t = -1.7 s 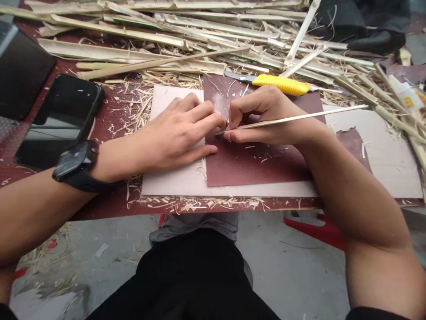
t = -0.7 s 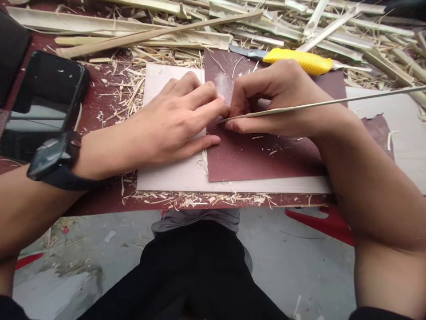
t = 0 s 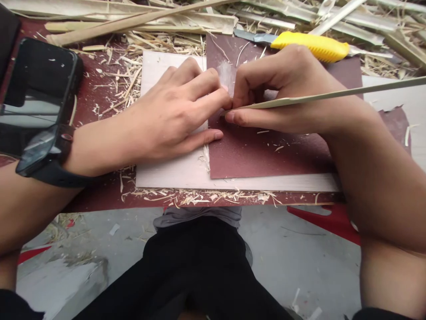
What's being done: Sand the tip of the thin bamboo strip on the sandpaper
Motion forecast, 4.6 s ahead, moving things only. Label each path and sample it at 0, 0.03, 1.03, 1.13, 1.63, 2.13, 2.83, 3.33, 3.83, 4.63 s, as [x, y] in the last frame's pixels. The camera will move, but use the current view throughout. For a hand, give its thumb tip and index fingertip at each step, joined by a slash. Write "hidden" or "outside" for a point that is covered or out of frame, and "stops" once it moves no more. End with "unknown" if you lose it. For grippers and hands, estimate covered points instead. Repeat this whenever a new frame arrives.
thin bamboo strip: [333, 95] [331, 96] [309, 107] [310, 106] [312, 106] [316, 106] [319, 104] [320, 105] [320, 101] [316, 104]
left hand: [215, 133]/[224, 107] [215, 133]/[224, 107] [223, 136]/[229, 100] [221, 135]/[229, 101] [218, 134]/[227, 101] [217, 132]/[226, 103] [218, 136]/[224, 106] stops
right hand: [223, 125]/[254, 115] [224, 125]/[254, 115] [230, 114]/[252, 115] [229, 115]/[252, 113] [227, 117]/[254, 114] [227, 117]/[253, 113] [231, 114]/[255, 112] stops

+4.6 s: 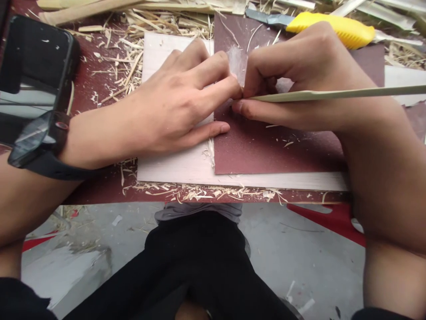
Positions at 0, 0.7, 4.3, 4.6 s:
left hand: [222, 130]/[236, 94] [224, 132]/[235, 93] [231, 123]/[237, 82] [229, 125]/[232, 86]
right hand: [238, 104]/[265, 105] [246, 100]/[270, 102] unknown

